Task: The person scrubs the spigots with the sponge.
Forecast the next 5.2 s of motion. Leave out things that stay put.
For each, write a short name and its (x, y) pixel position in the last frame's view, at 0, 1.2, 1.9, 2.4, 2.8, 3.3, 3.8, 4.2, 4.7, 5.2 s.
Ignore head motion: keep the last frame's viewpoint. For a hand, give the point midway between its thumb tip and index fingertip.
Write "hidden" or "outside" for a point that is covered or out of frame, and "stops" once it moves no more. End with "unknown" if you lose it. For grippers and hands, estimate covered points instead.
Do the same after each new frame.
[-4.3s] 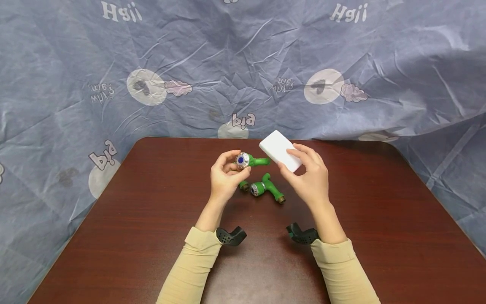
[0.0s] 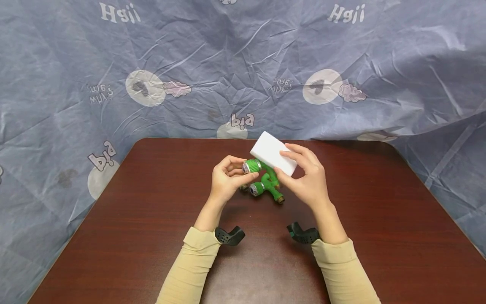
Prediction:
green spigot with silver cap: (260, 167) (259, 159) (252, 157) (247, 160) (249, 161) (248, 160) (245, 162) (244, 161) (244, 163) (246, 165)
white rectangular sponge: (274, 154) (285, 151) (278, 154) (272, 160) (274, 158) (277, 158) (272, 158) (269, 159) (271, 160) (266, 158)
left hand: (256, 170) (252, 167) (249, 164) (253, 161) (253, 164) (247, 160) (251, 164) (250, 160) (251, 163) (253, 166)
right hand: (286, 161) (293, 158) (289, 161) (281, 167) (284, 165) (285, 165) (281, 163) (278, 165) stops

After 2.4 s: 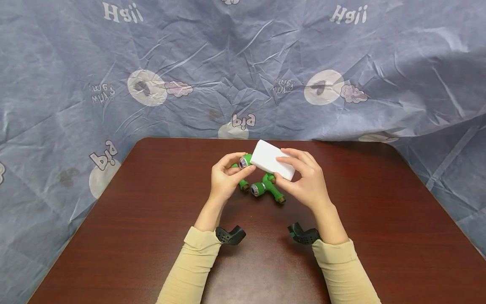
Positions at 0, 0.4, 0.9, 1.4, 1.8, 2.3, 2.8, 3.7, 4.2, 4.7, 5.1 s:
green spigot with silver cap: (249, 160) (251, 161) (250, 160) (247, 162) (246, 161) (246, 163) (247, 165) (246, 161) (244, 161) (254, 168) (262, 142)
white rectangular sponge: (273, 160) (276, 158) (278, 159) (274, 158) (271, 160) (272, 160) (268, 158) (271, 156) (268, 157) (269, 157) (263, 162)
left hand: (255, 161) (255, 164) (249, 160) (252, 164) (252, 160) (252, 163) (254, 166) (253, 164) (248, 161) (256, 165) (259, 170)

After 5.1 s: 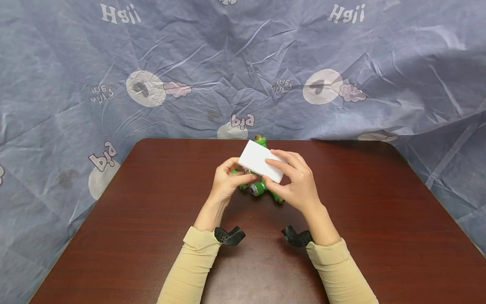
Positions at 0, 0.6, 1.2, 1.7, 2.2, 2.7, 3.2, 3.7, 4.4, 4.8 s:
green spigot with silver cap: (260, 142) (255, 158) (249, 166) (246, 152) (252, 156) (248, 165) (246, 168) (244, 172) (243, 159) (234, 160)
white rectangular sponge: (261, 161) (279, 150) (265, 158) (268, 154) (277, 151) (270, 155) (262, 163) (262, 162) (274, 155) (281, 150)
left hand: (257, 170) (250, 163) (254, 166) (247, 160) (246, 157) (250, 162) (253, 165) (253, 166) (246, 161) (234, 158)
right hand: (273, 168) (287, 157) (277, 164) (279, 163) (287, 158) (280, 162) (275, 168) (275, 168) (284, 162) (290, 159)

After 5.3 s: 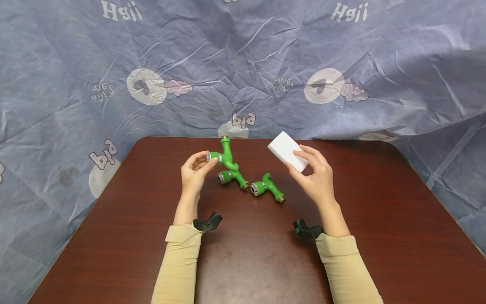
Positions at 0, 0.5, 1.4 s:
green spigot with silver cap: (225, 157) (209, 157) (205, 168)
white rectangular sponge: (289, 152) (294, 158) (299, 169)
left hand: (218, 156) (203, 159) (201, 167)
right hand: (297, 159) (302, 164) (306, 172)

